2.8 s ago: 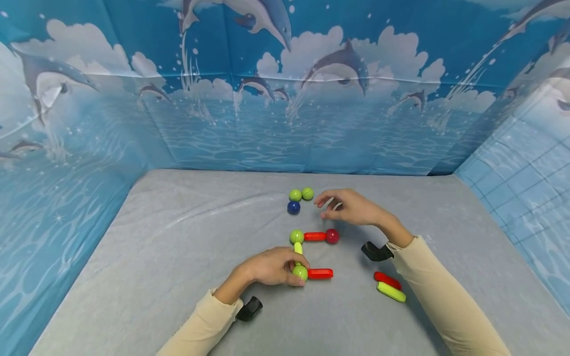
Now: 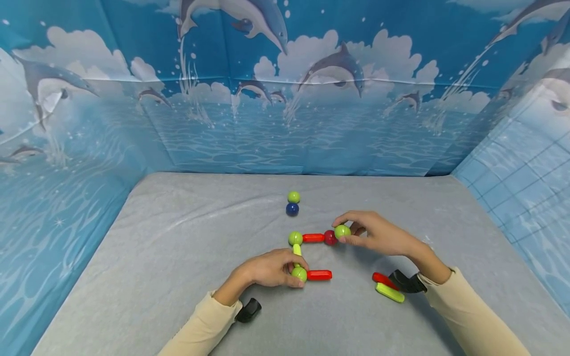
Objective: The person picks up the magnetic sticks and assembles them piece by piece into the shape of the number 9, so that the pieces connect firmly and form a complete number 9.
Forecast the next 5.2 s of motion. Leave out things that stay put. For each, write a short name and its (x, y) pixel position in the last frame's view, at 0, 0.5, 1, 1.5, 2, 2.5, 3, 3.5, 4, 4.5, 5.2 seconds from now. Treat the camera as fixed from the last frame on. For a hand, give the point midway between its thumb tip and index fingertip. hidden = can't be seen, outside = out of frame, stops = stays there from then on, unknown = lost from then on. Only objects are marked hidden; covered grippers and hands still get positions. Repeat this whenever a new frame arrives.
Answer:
green magnetic ball: (342, 232) (347, 264) (341, 274) stops
red magnetic stick: (385, 281) (385, 281) (385, 281) (385, 281) (385, 281) (385, 281) (383, 280) (377, 274) (364, 261) (348, 252) (337, 252)
right hand: (345, 234) (350, 268) (348, 276) (345, 275) (351, 269) (374, 268) (384, 275) (378, 273) (367, 257) (353, 247) (344, 245)

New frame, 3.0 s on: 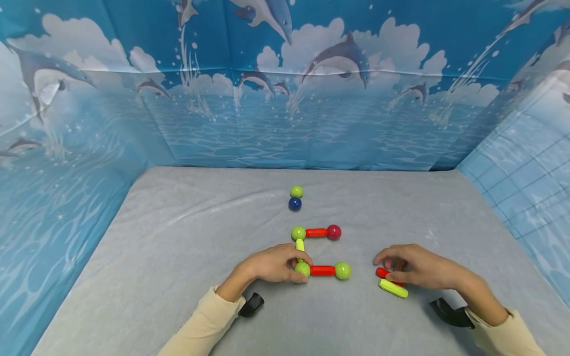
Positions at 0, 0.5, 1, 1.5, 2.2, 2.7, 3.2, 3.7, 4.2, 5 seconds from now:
red magnetic stick: (389, 276) (383, 270) (369, 257) (353, 248) (342, 247) (338, 248) (337, 244) stops
left hand: (318, 275) (318, 275) (318, 275) (318, 275) (318, 275) (318, 268) (316, 261) stops
right hand: (388, 271) (383, 269) (371, 253) (358, 243) (348, 241) (346, 233) (343, 232) (343, 231) (350, 233) (384, 271)

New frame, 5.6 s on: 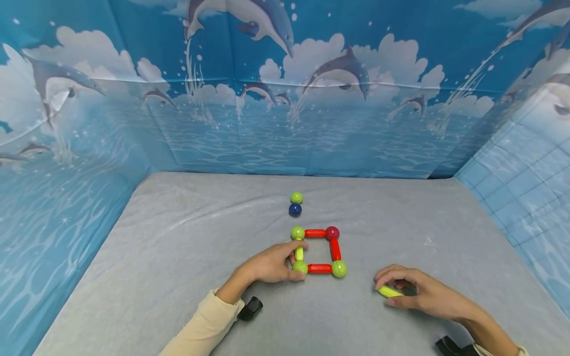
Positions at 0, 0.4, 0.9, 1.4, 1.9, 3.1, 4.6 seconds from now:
lime magnetic stick: (391, 293) (394, 295) (389, 293) (373, 296) (355, 291) (345, 288) (345, 287)
left hand: (316, 263) (316, 263) (316, 263) (316, 263) (316, 263) (317, 262) (306, 208)
right hand: (390, 293) (392, 297) (389, 294) (377, 295) (358, 288) (349, 272) (347, 267)

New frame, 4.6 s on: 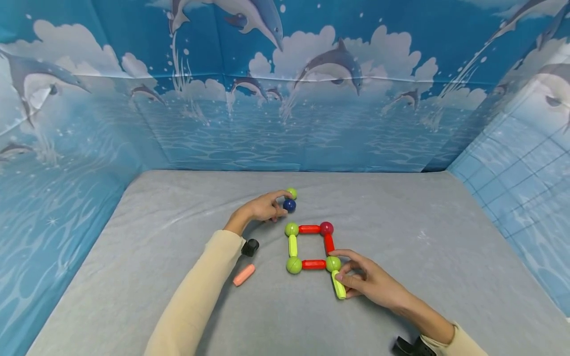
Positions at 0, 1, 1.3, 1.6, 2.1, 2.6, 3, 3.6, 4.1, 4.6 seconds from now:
blue magnetic ball: (289, 206) (298, 230) (310, 265) (324, 299) (341, 315) stops
left hand: (299, 206) (309, 232) (323, 269) (336, 301) (352, 318) (354, 313) (345, 308) (296, 285) (268, 279) (259, 283)

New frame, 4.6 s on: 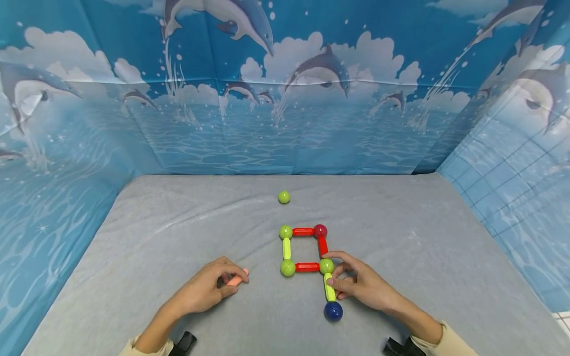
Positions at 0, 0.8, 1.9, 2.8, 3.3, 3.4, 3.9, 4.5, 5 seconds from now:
pink magnetic stick: (238, 279) (268, 288) (310, 307) stops
left hand: (252, 284) (282, 294) (323, 313) (318, 307) (312, 292) (309, 284) (296, 221) (288, 191) (292, 194)
right hand: (333, 268) (333, 269) (331, 263) (328, 307) stops

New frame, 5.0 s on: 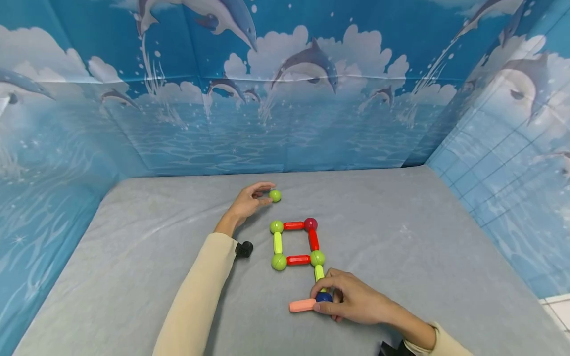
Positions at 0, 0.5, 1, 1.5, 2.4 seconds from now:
green magnetic ball: (275, 196) (275, 195) (274, 196) (268, 200) (270, 263)
left hand: (283, 193) (285, 195) (285, 195) (280, 199) (284, 263)

